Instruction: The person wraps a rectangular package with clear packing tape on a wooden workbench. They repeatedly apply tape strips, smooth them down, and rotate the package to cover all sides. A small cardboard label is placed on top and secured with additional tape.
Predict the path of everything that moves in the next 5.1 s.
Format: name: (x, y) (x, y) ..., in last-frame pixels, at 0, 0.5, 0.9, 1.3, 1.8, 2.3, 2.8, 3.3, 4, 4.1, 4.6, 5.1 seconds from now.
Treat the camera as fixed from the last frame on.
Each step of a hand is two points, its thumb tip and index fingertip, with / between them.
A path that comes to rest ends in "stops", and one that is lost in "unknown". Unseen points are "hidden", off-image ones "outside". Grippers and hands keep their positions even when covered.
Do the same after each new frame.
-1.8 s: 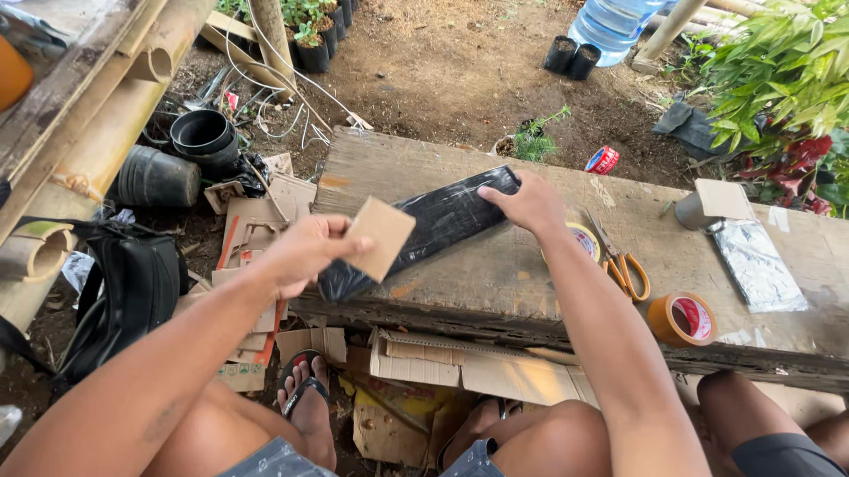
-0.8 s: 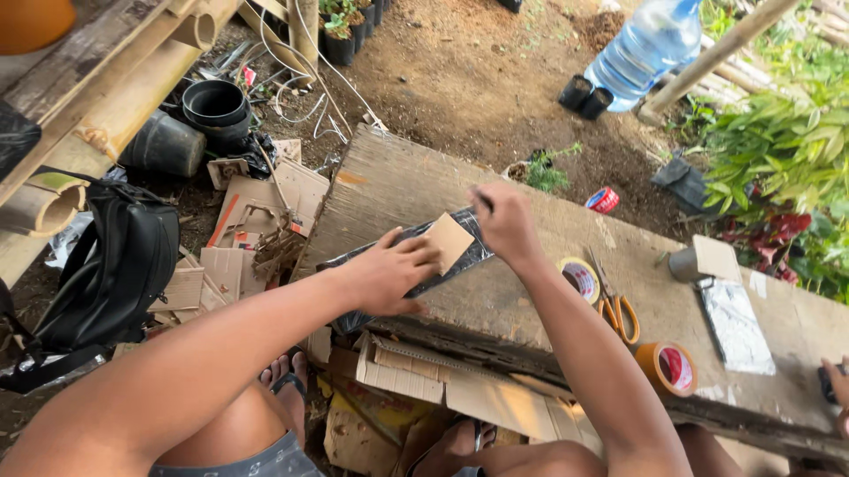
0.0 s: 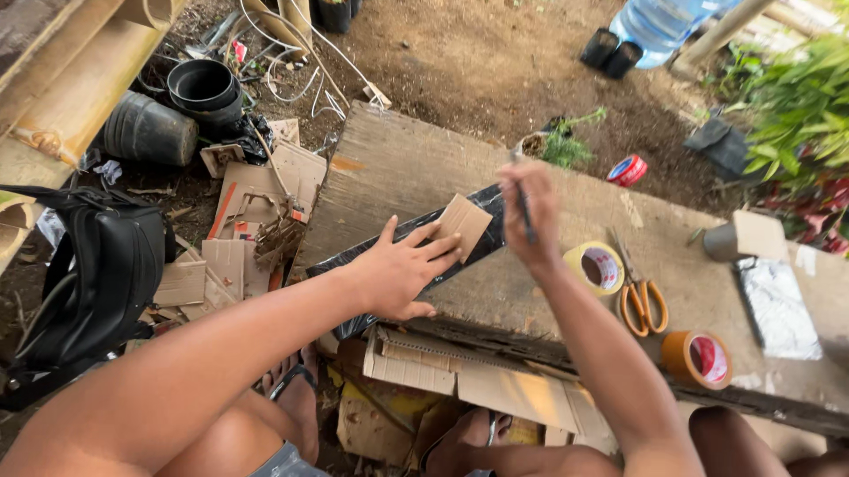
black pen: (524, 209) (533, 218) (522, 229) (524, 221) (523, 231) (527, 230) (526, 232) (542, 229) (524, 229) stops
left hand: (429, 314)/(457, 250) (426, 309)/(467, 261) stops
right hand: (505, 177)/(501, 174) (502, 228)/(501, 224) (489, 238)/(494, 234) (492, 229)/(496, 237) (489, 238)/(491, 243) (492, 238)/(490, 245) (491, 238)/(490, 246) (502, 234)/(507, 232) (489, 236)/(493, 243) stops

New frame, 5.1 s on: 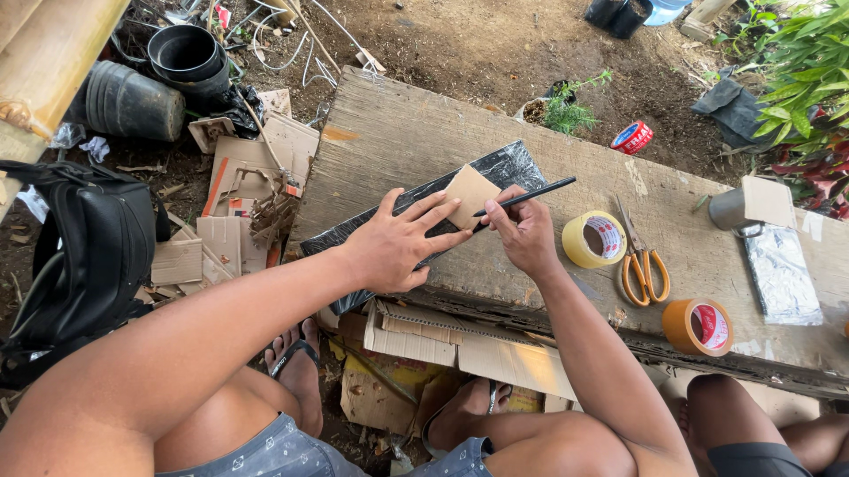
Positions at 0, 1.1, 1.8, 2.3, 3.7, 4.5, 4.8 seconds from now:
black pen: (525, 197) (522, 192) (520, 193) (523, 193) (542, 176) stops
right hand: (489, 203)/(493, 211) (486, 201)/(493, 208) (490, 201)/(497, 208) (492, 198)/(499, 206) (503, 185)/(508, 193) stops

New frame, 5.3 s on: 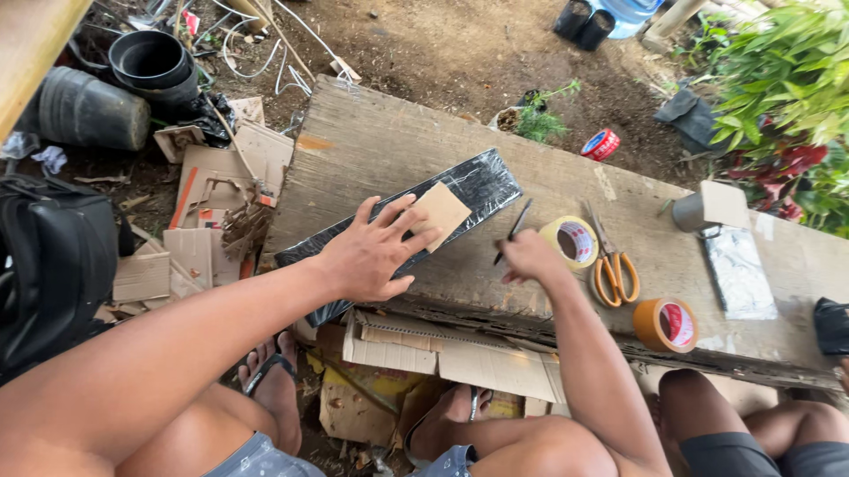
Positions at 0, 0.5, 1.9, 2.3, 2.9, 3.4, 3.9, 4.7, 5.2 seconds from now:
long black wrapped package: (398, 236) (398, 236) (398, 236) (398, 236) (398, 236) (396, 243) (406, 245) (418, 245) (418, 245)
small cardboard label: (438, 216) (421, 228) (421, 228) (421, 228) (427, 222) (432, 216) (444, 212) (433, 216) (434, 216)
black pen: (513, 231) (491, 263) stops
clear packing tape roll: (570, 242) (562, 245) (477, 271) (493, 245) (518, 237) (528, 246) (541, 248) (512, 248) (509, 249)
left hand: (409, 280)/(435, 229) (409, 272)/(420, 212) (442, 220)/(445, 214) (437, 167)/(438, 169) (447, 234)/(427, 161) (441, 230)/(455, 156) (461, 236)/(473, 172) (444, 171)/(440, 168) (456, 196)/(438, 170)
right hand: (498, 240)/(508, 261) (534, 211)/(549, 237) (477, 278)/(476, 247) (487, 221)/(495, 225) (507, 207)/(506, 212) (525, 217)/(521, 219) (534, 222)/(527, 220) (501, 219)/(504, 233) (498, 219)/(502, 234)

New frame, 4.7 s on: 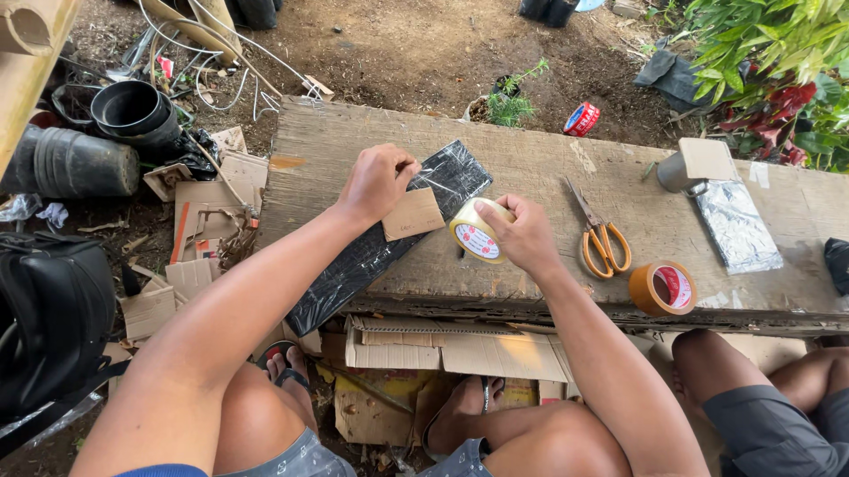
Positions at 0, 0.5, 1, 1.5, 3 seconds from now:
small cardboard label: (413, 213) (414, 213) (415, 214) (426, 217) (386, 214)
clear packing tape roll: (480, 231) (479, 233) (478, 232) (481, 232) (451, 254)
left hand: (417, 167)/(413, 165) (432, 190)/(412, 167) (435, 194)/(427, 170) (444, 251)/(437, 182) (450, 262)/(421, 226)
right hand: (478, 206)/(486, 220) (475, 207)/(483, 222) (474, 209)/(482, 220) (478, 213)/(485, 223) (477, 229)/(460, 234)

